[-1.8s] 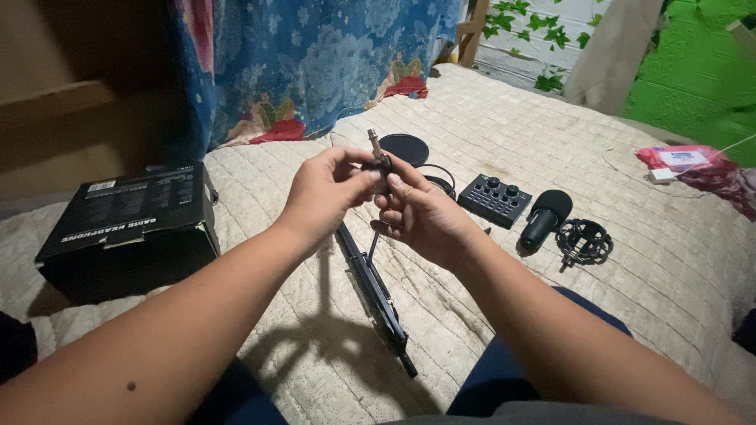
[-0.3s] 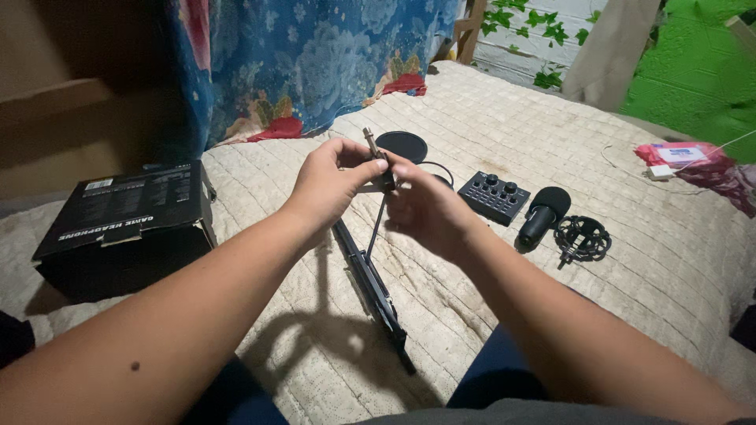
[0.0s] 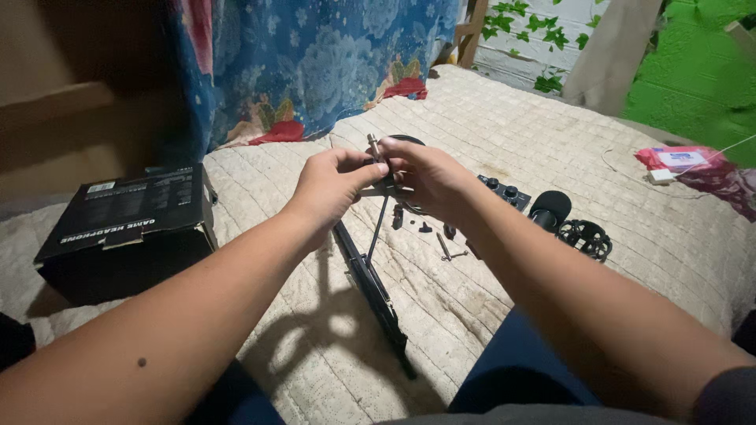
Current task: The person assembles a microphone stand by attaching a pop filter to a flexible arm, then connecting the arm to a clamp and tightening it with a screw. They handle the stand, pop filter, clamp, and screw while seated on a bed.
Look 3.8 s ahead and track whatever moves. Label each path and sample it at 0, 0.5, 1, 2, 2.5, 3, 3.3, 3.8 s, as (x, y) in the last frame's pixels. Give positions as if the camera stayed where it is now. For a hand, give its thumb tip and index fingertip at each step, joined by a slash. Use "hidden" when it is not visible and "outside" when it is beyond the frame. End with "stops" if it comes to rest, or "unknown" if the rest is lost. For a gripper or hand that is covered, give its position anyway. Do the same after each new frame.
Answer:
silver threaded mounting pin: (374, 149) (376, 139) (391, 129) (393, 137) (405, 155) (399, 161) (411, 165) (411, 169)
right hand: (389, 142)/(375, 155) (384, 130)/(371, 142) (398, 125)/(391, 121) (402, 150)/(401, 146) (410, 156)/(398, 153) (410, 164)/(409, 163) (417, 166)/(411, 156) (420, 168)/(406, 161)

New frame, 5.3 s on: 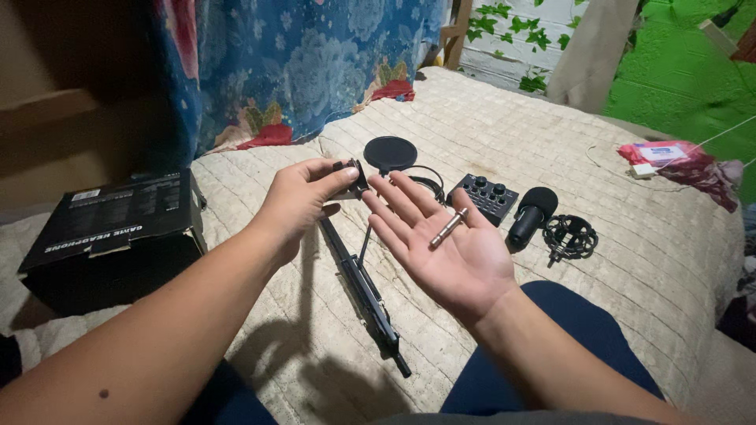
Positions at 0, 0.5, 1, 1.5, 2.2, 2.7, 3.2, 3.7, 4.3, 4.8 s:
silver threaded mounting pin: (448, 228) (478, 195) (487, 189) (447, 177) (445, 158) (438, 164) (459, 187) (447, 228) (438, 261) (460, 245)
right hand: (456, 185)/(389, 167) (506, 159)/(422, 134) (519, 159)/(446, 145) (487, 163)/(444, 151) (474, 155)/(475, 175) (470, 172)/(473, 170) (480, 175)/(469, 186) (428, 264)/(418, 256) (437, 268)/(426, 261) (457, 238)/(457, 240)

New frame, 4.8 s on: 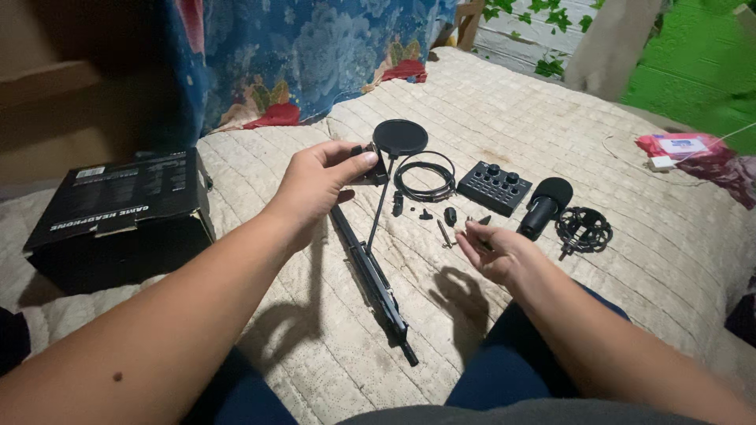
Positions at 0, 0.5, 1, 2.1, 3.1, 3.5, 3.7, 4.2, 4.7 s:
silver threaded mounting pin: (470, 231) (462, 256) hidden hidden hidden hidden hidden hidden hidden
small black tightening knob: (357, 151) (357, 150) (362, 150) (389, 146) (384, 144) (380, 143) (383, 147) (376, 141) (374, 153)
left hand: (370, 159)/(373, 157) (371, 158)/(374, 156) (375, 159)/(377, 156) (403, 151)/(402, 149) (385, 153)/(387, 148) (380, 142)/(374, 133) (383, 141)/(382, 135) (380, 145)/(381, 154) (371, 140)/(377, 162)
right hand: (468, 225)/(467, 227) (471, 247)/(471, 250) (457, 221)/(457, 222) (414, 143)/(411, 151) (412, 149)/(404, 144) (409, 148)/(402, 140) (409, 146)/(398, 138) (398, 143)/(387, 141) (394, 149)/(385, 135)

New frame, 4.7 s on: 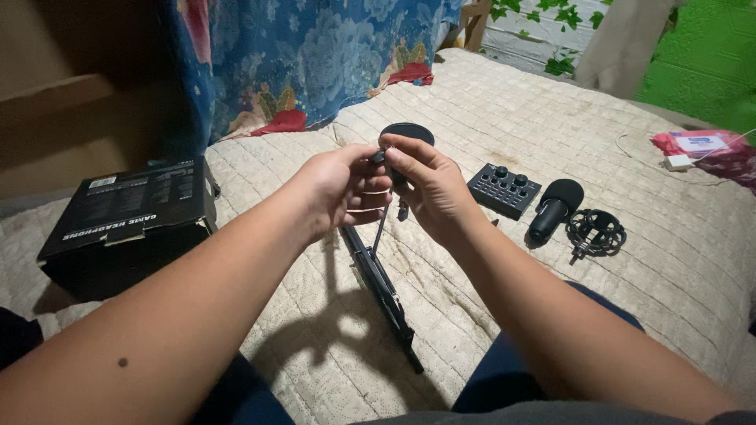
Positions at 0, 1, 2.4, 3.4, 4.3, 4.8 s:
small black tightening knob: (378, 157) (385, 153) (385, 138) (373, 133) (397, 129) (413, 143)
left hand: (375, 143)/(382, 166) (384, 171)/(378, 152) (382, 147)/(373, 143) (371, 141)/(366, 143) (369, 154)/(357, 142) (369, 154)/(362, 143)
right hand: (398, 152)/(389, 138) (404, 159)/(400, 134) (406, 156)/(400, 135) (428, 133)/(399, 129) (414, 130)/(389, 130) (431, 145)/(421, 133)

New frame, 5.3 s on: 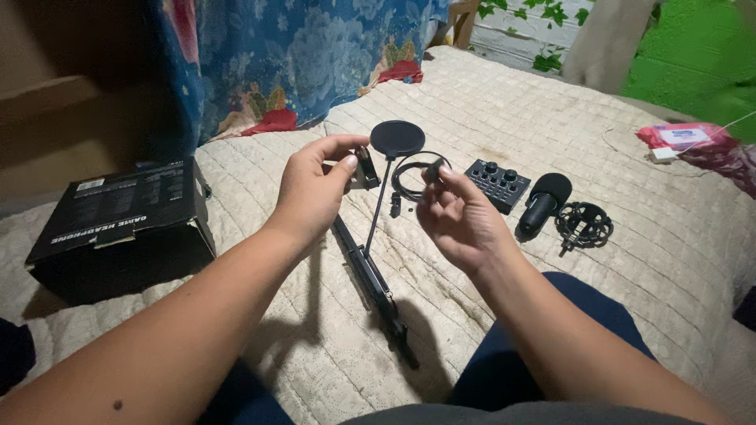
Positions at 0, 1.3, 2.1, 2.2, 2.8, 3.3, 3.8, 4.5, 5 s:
black folding microphone boom arm: (357, 255) (360, 240) (359, 238) (358, 237) (358, 242) (350, 256) (347, 261) (346, 265) (339, 263)
small black tightening knob: (433, 171) (424, 222) (421, 222) (419, 222) (450, 232) (477, 261) (479, 262) (473, 264) (466, 266)
right hand: (442, 172)/(437, 176) (428, 222)/(432, 222) (422, 227)/(428, 228) (422, 227)/(428, 228) (449, 217)/(453, 218) (479, 257)/(481, 267) (494, 253)/(493, 267) (396, 154)/(380, 160) (378, 159)/(367, 159)

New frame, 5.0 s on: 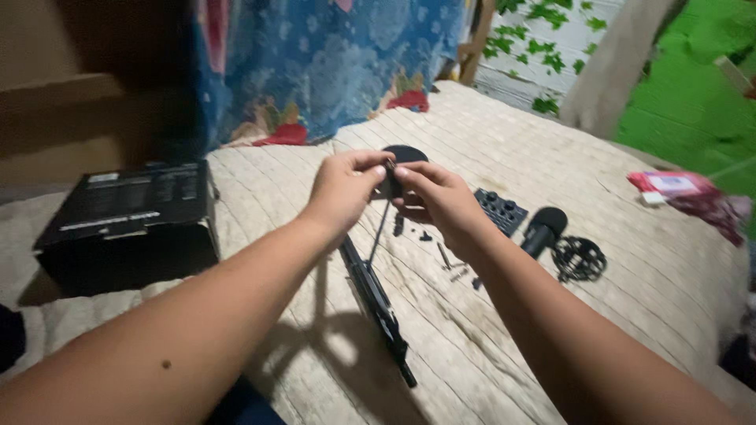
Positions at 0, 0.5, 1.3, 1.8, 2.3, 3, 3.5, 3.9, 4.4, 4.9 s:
left hand: (382, 169)/(393, 159) (377, 172)/(385, 157) (379, 175)/(382, 168) (380, 176)/(383, 172) (367, 181)/(367, 182) (364, 180)/(367, 177) (361, 181)/(378, 172) (359, 185)/(378, 177) (373, 189)/(383, 178) (329, 159)/(365, 175)
right hand: (405, 174)/(393, 173) (401, 176)/(387, 169) (400, 181)/(391, 174) (403, 192)/(394, 178) (406, 181)/(395, 182) (401, 182)/(391, 185) (397, 182)/(388, 186) (391, 182)/(383, 185) (397, 190)/(383, 178) (404, 184)/(388, 178)

